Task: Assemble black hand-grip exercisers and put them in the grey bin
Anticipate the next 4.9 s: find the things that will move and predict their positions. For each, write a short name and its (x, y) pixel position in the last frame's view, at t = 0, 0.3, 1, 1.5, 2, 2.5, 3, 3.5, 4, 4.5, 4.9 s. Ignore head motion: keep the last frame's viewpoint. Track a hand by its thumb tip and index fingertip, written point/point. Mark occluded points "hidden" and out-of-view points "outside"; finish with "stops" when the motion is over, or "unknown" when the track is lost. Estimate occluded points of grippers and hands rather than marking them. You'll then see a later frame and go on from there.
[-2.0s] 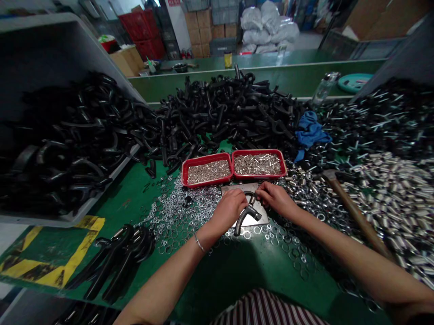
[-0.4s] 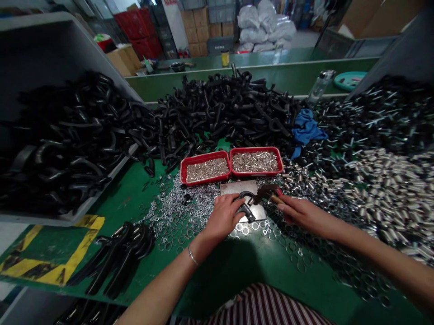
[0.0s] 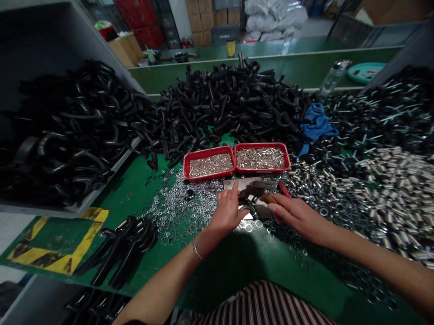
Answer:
wooden-handled hammer: (281, 206) (292, 203) (346, 202) stops
red-handled screwdriver: (285, 190) (285, 190) (282, 189) (266, 180) (259, 183) (264, 158) (267, 184) (257, 171) (286, 193) stops
left hand: (248, 210)/(239, 181) (249, 205)/(244, 183) (240, 204)/(240, 194) (244, 207)/(240, 196) (245, 207)/(240, 196) (244, 206)/(239, 195) (244, 207)/(239, 195) (244, 205)/(238, 196) (214, 171)/(216, 170) (198, 163)/(200, 163) (238, 196)/(238, 197)
right hand: (266, 207)/(265, 211) (283, 202)/(279, 202) (282, 193)/(289, 195) (258, 183)/(260, 183) (249, 188)/(251, 189) (256, 162)/(252, 169) (257, 187)/(258, 187) (250, 175)/(244, 179) (286, 177)/(286, 176) (220, 161)/(221, 163) (222, 157)/(221, 158)

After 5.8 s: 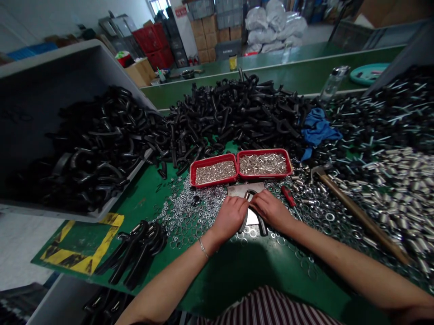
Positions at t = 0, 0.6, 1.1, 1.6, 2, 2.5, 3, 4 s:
wooden-handled hammer: (356, 209) (356, 209) (356, 209) (357, 185) (291, 212) (276, 212) (299, 213) (283, 189)
left hand: (246, 209)/(250, 206) (238, 208)/(241, 204) (230, 201)/(233, 196) (208, 173)/(208, 174) (213, 171)/(214, 169) (235, 191)/(238, 192) (245, 190)/(247, 192) (250, 213)/(250, 209)
right hand: (252, 205)/(251, 206) (250, 207)/(251, 208) (279, 202)/(272, 197) (343, 188)/(345, 186) (287, 220)/(288, 224) (276, 213)/(282, 223) (294, 212)/(290, 221) (280, 195)/(284, 202)

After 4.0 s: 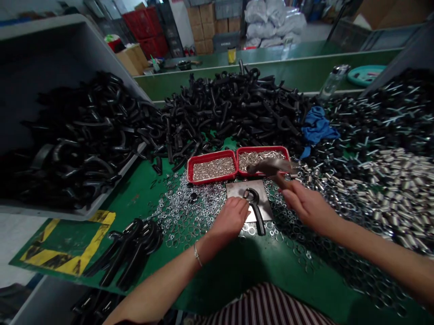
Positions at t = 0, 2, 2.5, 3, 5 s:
wooden-handled hammer: (288, 187) (346, 231) stops
bunch of black hand-grip exercisers: (130, 247) (130, 260) (130, 261) (124, 266) outside
left hand: (250, 210)/(249, 207) (122, 250)/(129, 244) (127, 243)/(139, 240) (121, 258)/(140, 255) outside
right hand: (282, 193)/(285, 200) (146, 252)/(152, 248) (124, 264)/(154, 236) (133, 289)/(155, 245) outside

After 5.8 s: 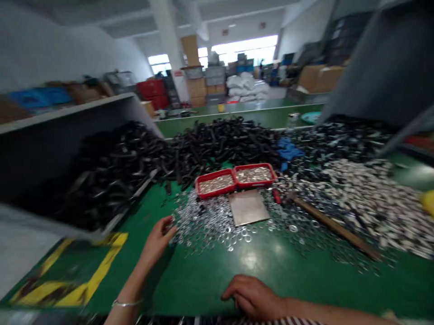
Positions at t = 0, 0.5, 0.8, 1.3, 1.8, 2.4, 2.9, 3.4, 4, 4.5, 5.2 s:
black plastic grip handle: hidden hidden hidden (220, 207) (221, 213) (219, 203) (226, 210) (229, 214) (245, 210) stops
silver metal spring: hidden hidden hidden (295, 183) (252, 204) (250, 200) (251, 201) (252, 205) (258, 204) (260, 201) (257, 197)
right hand: (236, 297)/(224, 301) (314, 198)/(304, 193) (311, 192)/(314, 195) (294, 184)/(291, 182) (257, 204)/(252, 202) (255, 201)/(251, 199) (256, 202)/(250, 201) (258, 205)/(251, 204) (259, 200)/(259, 203) (261, 199)/(259, 199) (254, 196)/(253, 198)

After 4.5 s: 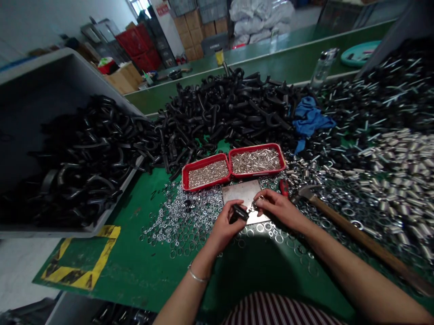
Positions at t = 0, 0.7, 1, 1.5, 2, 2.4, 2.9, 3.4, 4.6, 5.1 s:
black plastic grip handle: (238, 214) (238, 216) (239, 217) (234, 207) (237, 211) (236, 210) (237, 205) (237, 204) (230, 202) (234, 206)
silver metal spring: (256, 204) (251, 201) (232, 199) (223, 195) (229, 200) (230, 201) (224, 188) (223, 187) (223, 193) (227, 197)
adjusting screw with black knob: hidden hidden hidden hidden hidden hidden hidden (255, 195) (237, 202) (240, 207)
right hand: (257, 203)/(256, 201) (246, 202)/(247, 200) (252, 216)/(253, 215) (256, 209)/(256, 209) (244, 212)/(245, 207) (246, 209)/(245, 215) (322, 160)/(329, 162) (263, 200)/(261, 193) (235, 205)/(241, 212) (238, 208)/(244, 218)

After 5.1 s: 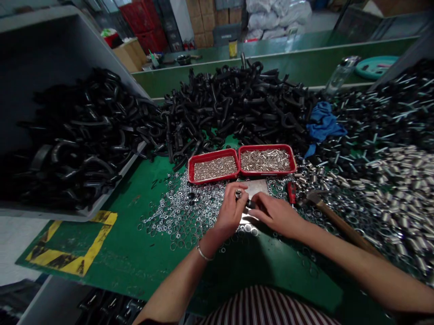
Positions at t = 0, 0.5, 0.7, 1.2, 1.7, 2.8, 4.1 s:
wooden-handled hammer: (349, 231) (349, 231) (349, 231) (349, 231) (349, 231) (349, 212) (300, 208)
black plastic grip handle: (244, 204) (247, 212) (244, 210) (251, 211) (253, 206) (246, 204) (250, 208)
silver metal spring: (238, 194) (241, 203) (237, 202) (246, 195) (251, 196) (260, 198) (259, 200)
adjusting screw with black knob: (252, 205) (253, 209) (251, 211) (259, 214) hidden hidden hidden
left hand: (246, 194)/(248, 194) (248, 198)/(248, 199) (245, 198)/(246, 200) (252, 198)/(252, 201) (266, 186)/(262, 183) (255, 158)/(258, 160) (258, 197)/(253, 197)
right hand: (251, 206)/(253, 216) (253, 205)/(251, 222) (252, 208)/(250, 222) (256, 216)/(255, 225) (297, 215)/(287, 211) (326, 200)/(329, 197) (293, 210)/(282, 195)

